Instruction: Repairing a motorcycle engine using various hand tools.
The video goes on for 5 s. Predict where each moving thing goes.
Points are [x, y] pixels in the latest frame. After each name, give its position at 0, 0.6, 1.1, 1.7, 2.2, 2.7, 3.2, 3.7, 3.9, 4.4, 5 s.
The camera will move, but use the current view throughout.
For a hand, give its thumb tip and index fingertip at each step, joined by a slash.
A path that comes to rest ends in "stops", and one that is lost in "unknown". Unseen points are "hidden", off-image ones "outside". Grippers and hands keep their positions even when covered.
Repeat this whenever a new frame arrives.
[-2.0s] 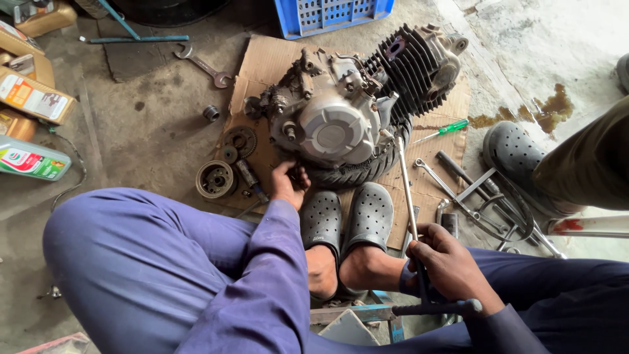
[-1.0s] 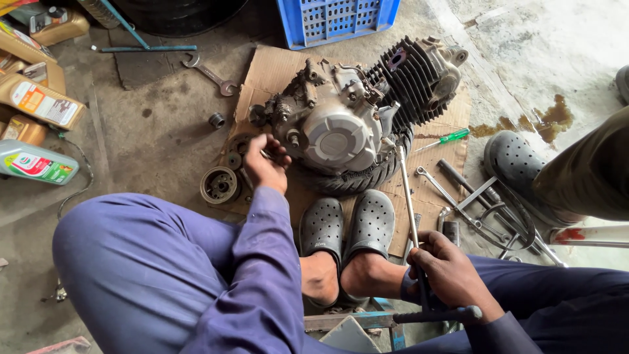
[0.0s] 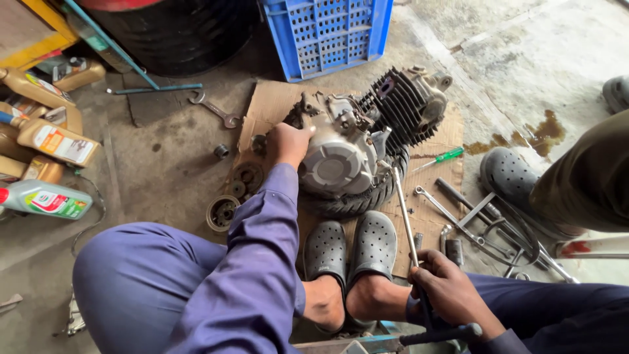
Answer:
T-handle socket wrench: [413, 252] [414, 254] [418, 251] [458, 205] [465, 216] stops
handful of engine bolts: hidden [311, 134] [319, 148] [332, 170] [365, 188] [375, 172] [442, 205] [350, 220] [362, 225] [365, 228] [368, 231]
left hand: [313, 127]/[296, 135] [312, 117]/[315, 120] [348, 125]/[343, 129] [328, 158]/[333, 169] [359, 166]/[363, 177] [388, 171]/[390, 185] [440, 192]/[438, 218] [347, 195]/[353, 207] [355, 204]/[361, 213] [361, 204]/[369, 215] [364, 202]/[375, 218]
right hand: [414, 271]/[413, 259] [413, 270]/[412, 260] [414, 264]/[414, 256] [454, 214]/[459, 218] [425, 206]/[424, 205] [414, 204]/[397, 204] [410, 216]/[410, 197] [416, 225]/[411, 230] [410, 215]/[405, 218] [414, 206]/[415, 208] [410, 191]/[404, 196]

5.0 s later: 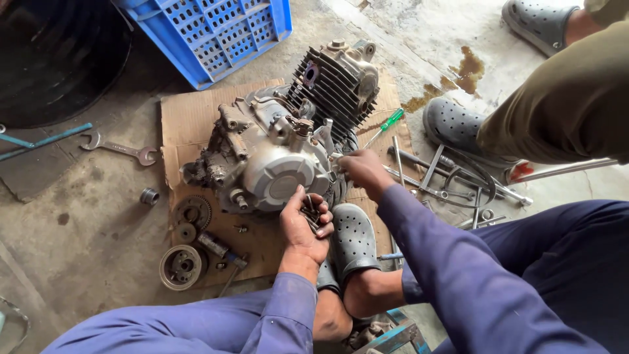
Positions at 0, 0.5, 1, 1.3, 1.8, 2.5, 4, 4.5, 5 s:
handful of engine bolts: [312, 214] [310, 213] [311, 211] [311, 211] [309, 210] [312, 205] hidden hidden outside
silver metal cable bracket: [324, 136] [324, 136] [324, 136] [321, 142] [322, 147] [339, 198] outside outside outside
left hand: [299, 187]/[315, 199] [294, 185]/[313, 197] [287, 186]/[311, 194] [295, 186]/[311, 197] [291, 186]/[308, 196] [286, 180]/[314, 187] outside outside outside
right hand: [342, 159]/[338, 165] [336, 161]/[335, 164] [345, 173]/[343, 175] [326, 149]/[329, 151] [321, 143]/[324, 148] [353, 186]/[349, 188] unknown

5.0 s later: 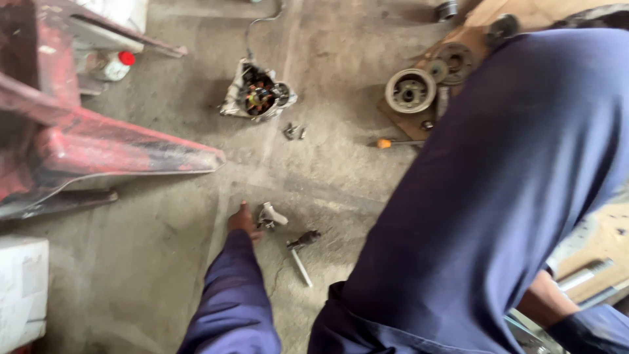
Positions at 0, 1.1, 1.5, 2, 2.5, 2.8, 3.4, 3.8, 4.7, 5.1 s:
left hand: [240, 200]/[252, 212] outside outside outside outside outside outside outside stops
right hand: [607, 237]/[591, 236] [602, 200]/[589, 207] [599, 199]/[584, 206] [601, 195]/[583, 206] [589, 210]/[579, 217] [610, 200]/[590, 207] [600, 201]/[579, 211] [604, 203]/[583, 208] stops

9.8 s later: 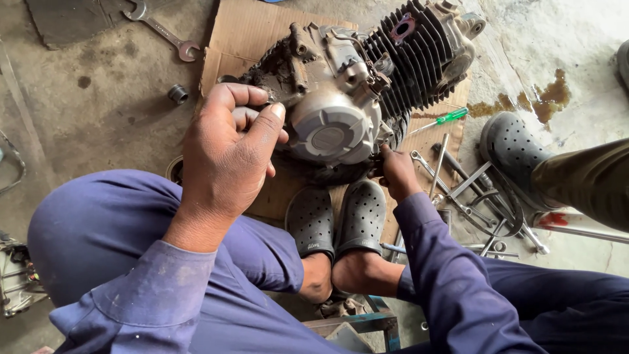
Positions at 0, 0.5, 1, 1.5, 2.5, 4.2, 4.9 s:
right hand: [384, 145]/[377, 156] [379, 144]/[377, 155] [382, 149]/[377, 158] [382, 151]/[386, 154] [384, 150]/[385, 155] [383, 150]/[381, 157] [387, 152]/[389, 161]

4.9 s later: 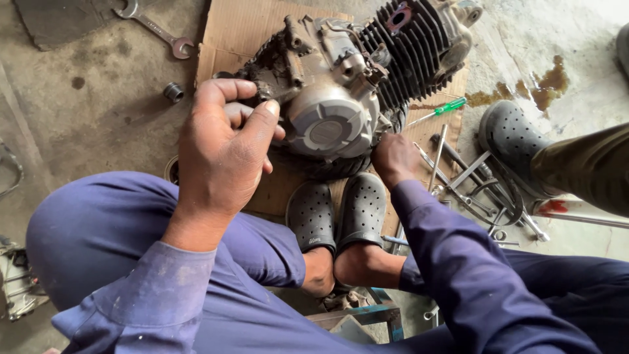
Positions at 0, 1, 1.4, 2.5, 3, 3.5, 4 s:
left hand: [273, 107]/[254, 96] [271, 105]/[253, 91] [272, 105]/[252, 91] [271, 104]/[254, 92] [271, 107]/[253, 93] [267, 105]/[249, 89] [272, 118]/[253, 109]
right hand: [384, 147]/[387, 156] [381, 138]/[375, 148] [384, 136]/[377, 145] [385, 136]/[378, 145] [384, 139]/[379, 146] [382, 153]/[380, 154] [376, 146]/[374, 155]

